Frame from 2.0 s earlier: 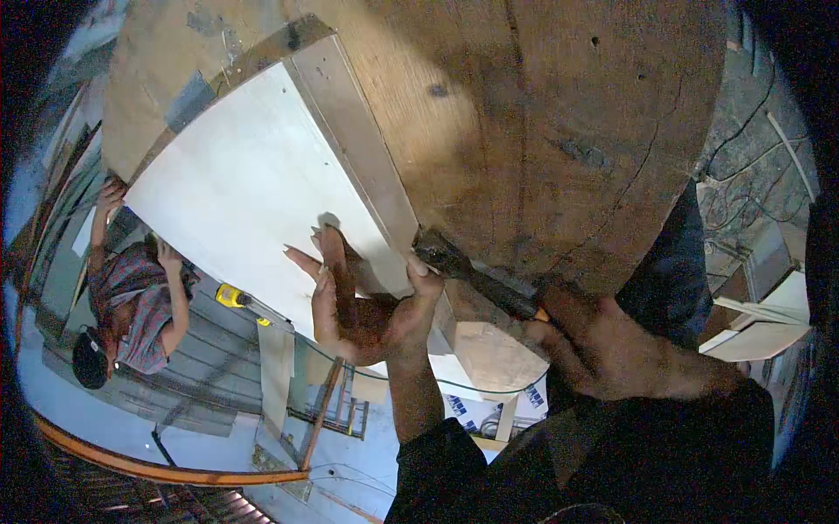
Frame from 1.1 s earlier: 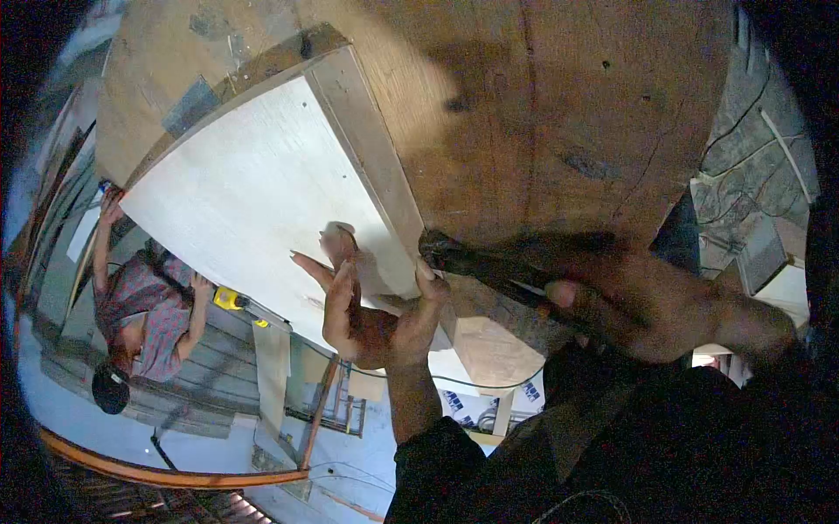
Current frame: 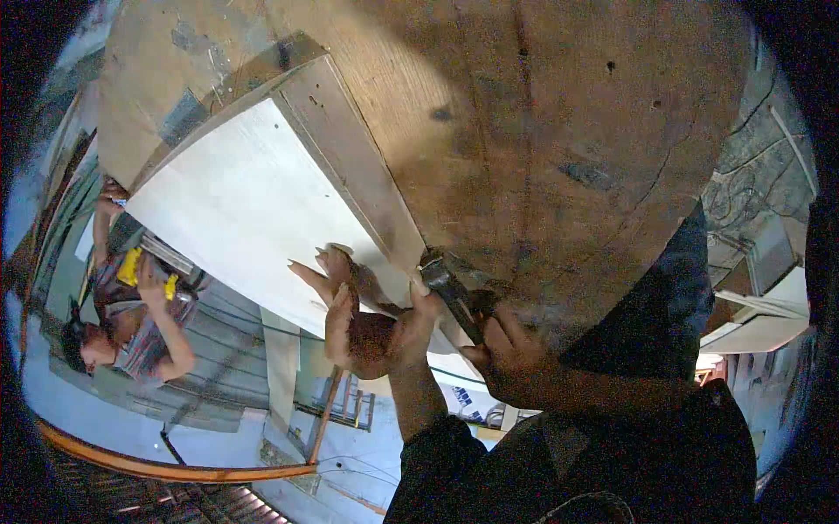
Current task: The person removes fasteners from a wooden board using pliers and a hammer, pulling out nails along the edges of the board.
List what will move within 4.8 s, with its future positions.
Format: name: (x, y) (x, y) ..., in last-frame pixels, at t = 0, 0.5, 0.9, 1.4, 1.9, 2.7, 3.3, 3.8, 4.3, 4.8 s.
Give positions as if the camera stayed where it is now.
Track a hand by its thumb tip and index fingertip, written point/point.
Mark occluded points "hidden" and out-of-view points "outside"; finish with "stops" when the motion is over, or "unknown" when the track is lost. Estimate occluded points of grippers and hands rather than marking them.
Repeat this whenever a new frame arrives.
black pincers with orange-banded handles: (461, 309) (487, 305) (513, 296) (532, 290) (531, 298) (499, 310) (518, 290) (558, 282) (626, 264) (595, 287)
left hand: (421, 263)/(335, 293) (443, 268)/(346, 292) (454, 261)/(376, 282) (448, 272)/(362, 254) (457, 338)/(402, 299) (441, 279)/(484, 278) (454, 279)/(503, 264) (469, 270)/(514, 227) (541, 181)/(578, 218) (584, 243)/(584, 260)
right hand: (464, 352)/(480, 328) (494, 349)/(506, 315) (527, 351)/(536, 327) (566, 346)/(563, 310) (549, 358)/(555, 330) (519, 359)/(523, 323) (549, 342)/(540, 300) (600, 328)/(582, 273) (698, 337)/(677, 292) (620, 345)/(609, 320)

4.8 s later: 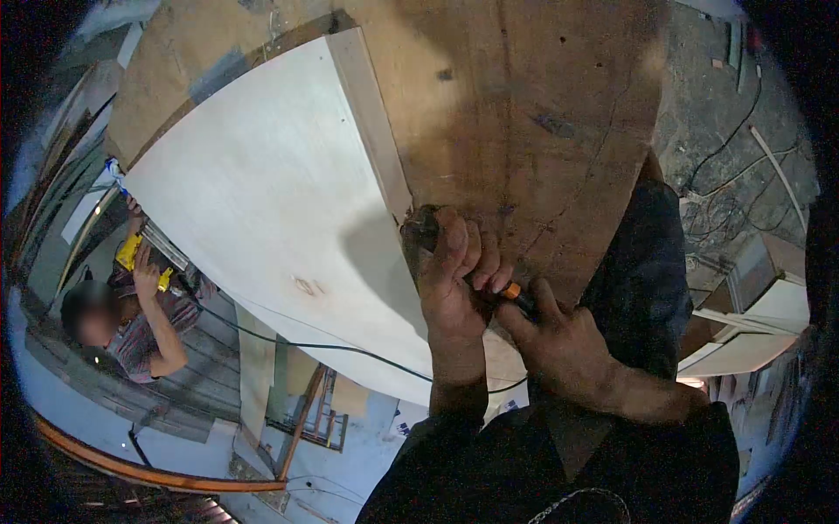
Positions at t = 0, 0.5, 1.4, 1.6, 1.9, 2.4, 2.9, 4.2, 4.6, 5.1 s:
black pincers with orange-banded handles: (478, 271) (483, 268) (499, 292) (627, 304) (720, 204) (745, 124) (675, 174) (466, 244) (343, 236) (276, 218)
left hand: (442, 230)/(451, 244) (383, 236)/(309, 216) (362, 214)/(289, 167) (366, 209)/(285, 167) (366, 202)/(277, 165) (366, 214)/(287, 176) (416, 225)/(324, 201) (250, 48)/(244, 41) (181, 81)/(183, 72) (136, 93)/(140, 86)
right hand: (524, 330)/(508, 306) (531, 323)/(504, 291) (510, 353)/(508, 320) (591, 341)/(598, 310) (670, 260)/(694, 232) (723, 170)/(730, 139) (665, 238)/(664, 186) (442, 283)/(454, 246) (354, 272)/(369, 240) (283, 248)/(289, 222)

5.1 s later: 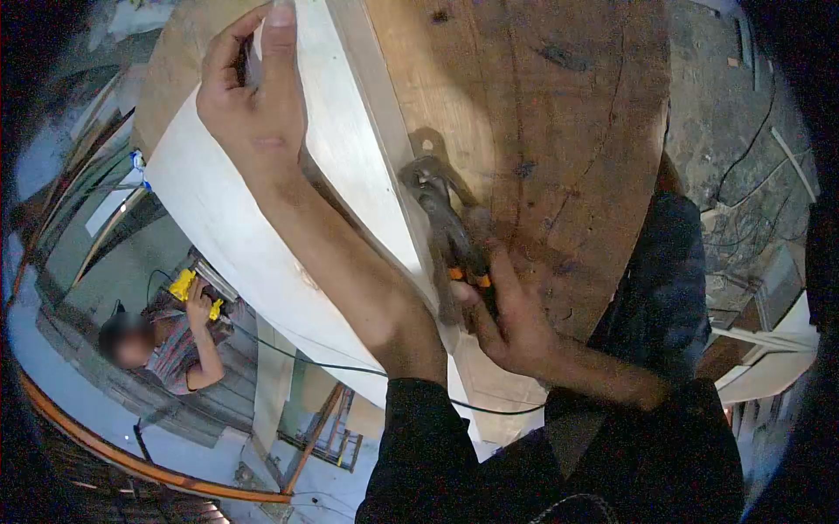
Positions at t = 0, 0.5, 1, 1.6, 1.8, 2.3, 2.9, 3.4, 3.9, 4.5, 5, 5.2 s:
black pincers with orange-banded handles: (459, 244) (455, 234) (447, 223) (461, 204) (436, 207) (495, 174) (437, 209) (398, 194) (349, 201) (330, 190) (327, 179) (297, 166)
left hand: (276, 12)/(270, 12) (267, 5)/(265, 5) outside outside outside outside outside outside outside/(191, 0) (167, 9)/(171, 10) (160, 16)/(167, 15) (163, 15)/(167, 19)
right hand: (471, 282)/(476, 250) (465, 279)/(481, 243) (452, 273)/(461, 247) (462, 259)/(478, 225) (464, 249)/(482, 199) (468, 251)/(477, 197) (450, 257)/(468, 202) (406, 244)/(426, 206) (348, 236)/(365, 202) (323, 228)/(350, 197) (325, 224)/(339, 189) (307, 207)/(326, 169)

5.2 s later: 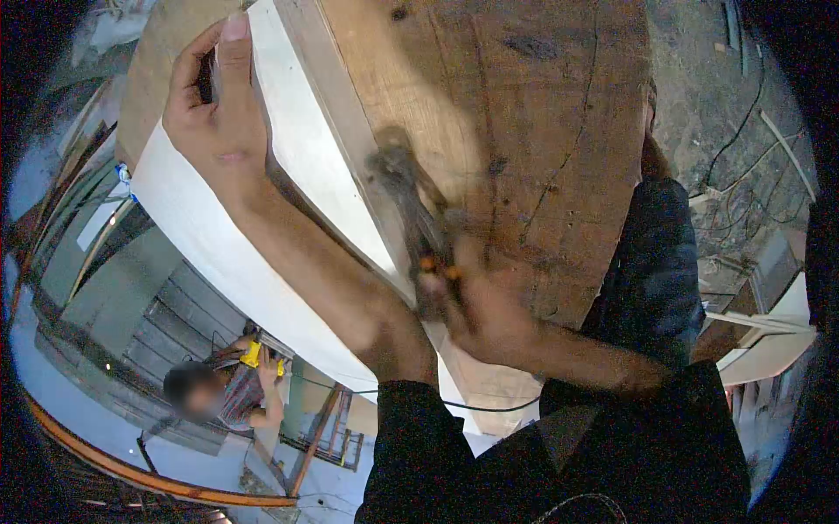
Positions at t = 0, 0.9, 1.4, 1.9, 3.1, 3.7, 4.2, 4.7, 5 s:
black pincers with orange-banded handles: (423, 233) (431, 241) (381, 233) (385, 239) (385, 234) (454, 237) (405, 267) (390, 249) (409, 226)
left hand: (239, 20)/(233, 25) (231, 35)/(234, 34) (204, 56)/(206, 54) (205, 64)/(206, 59) (211, 67)/(212, 62) unknown
right hand: (442, 277)/(455, 238) (415, 280)/(427, 243) (380, 273)/(385, 238) (382, 282)/(392, 250) (387, 277)/(395, 232) (416, 284)/(424, 241) (411, 298)/(419, 277) (394, 286)/(399, 238) (396, 261)/(413, 226)

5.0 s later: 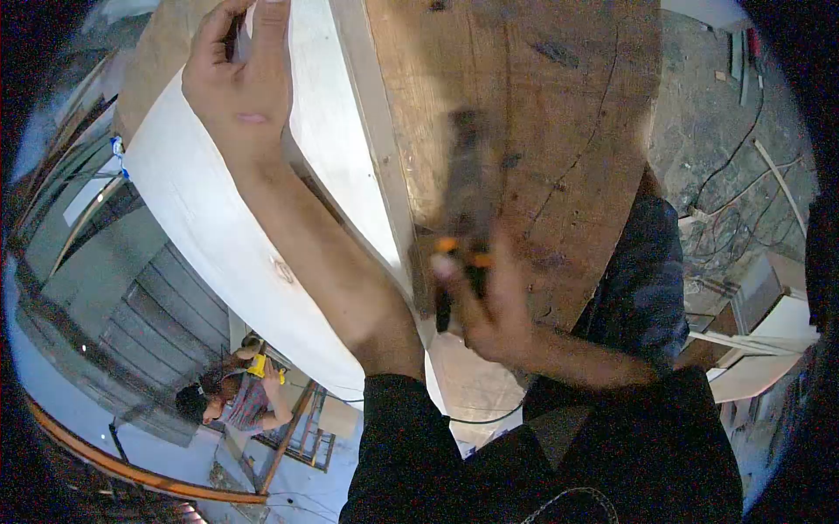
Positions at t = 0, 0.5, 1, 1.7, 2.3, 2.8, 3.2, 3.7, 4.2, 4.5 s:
black pincers with orange-banded handles: (464, 217) (430, 234) (442, 233) (453, 212) (470, 288) (466, 261) (472, 278) (462, 260) (477, 278) (475, 256)
right hand: (448, 256)/(464, 219) (429, 276)/(437, 232) (437, 279)/(450, 223) (455, 272)/(466, 217) (477, 326)/(490, 285) (470, 306)/(482, 256) (482, 319)/(489, 273) (485, 310)/(487, 268) (499, 323)/(503, 286) (494, 304)/(502, 268)

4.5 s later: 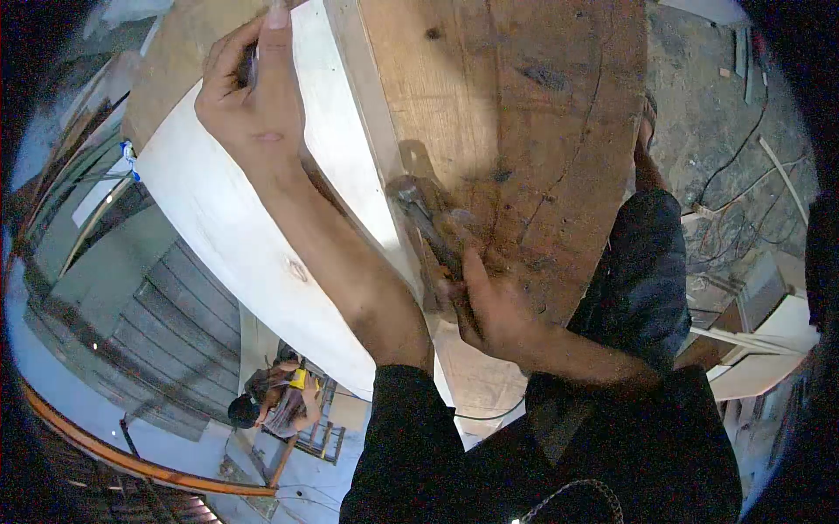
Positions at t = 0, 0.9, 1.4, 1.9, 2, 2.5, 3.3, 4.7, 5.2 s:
black pincers with orange-banded handles: (437, 244) (440, 241) (473, 259) (804, 191) hidden outside outside (363, 8) (363, 3)
left hand: (278, 14)/(272, 11) (276, 12)/(272, 11) (309, 5)/(295, 5) (444, 188)/(347, 159) (446, 183)/(345, 159) (431, 138)/(367, 137) (431, 157)/(366, 163) (495, 190)/(408, 245) (510, 155)/(414, 178)
right hand: (456, 288)/(461, 254) (435, 283)/(453, 220) (464, 287)/(470, 238) (789, 188)/(800, 169) unknown

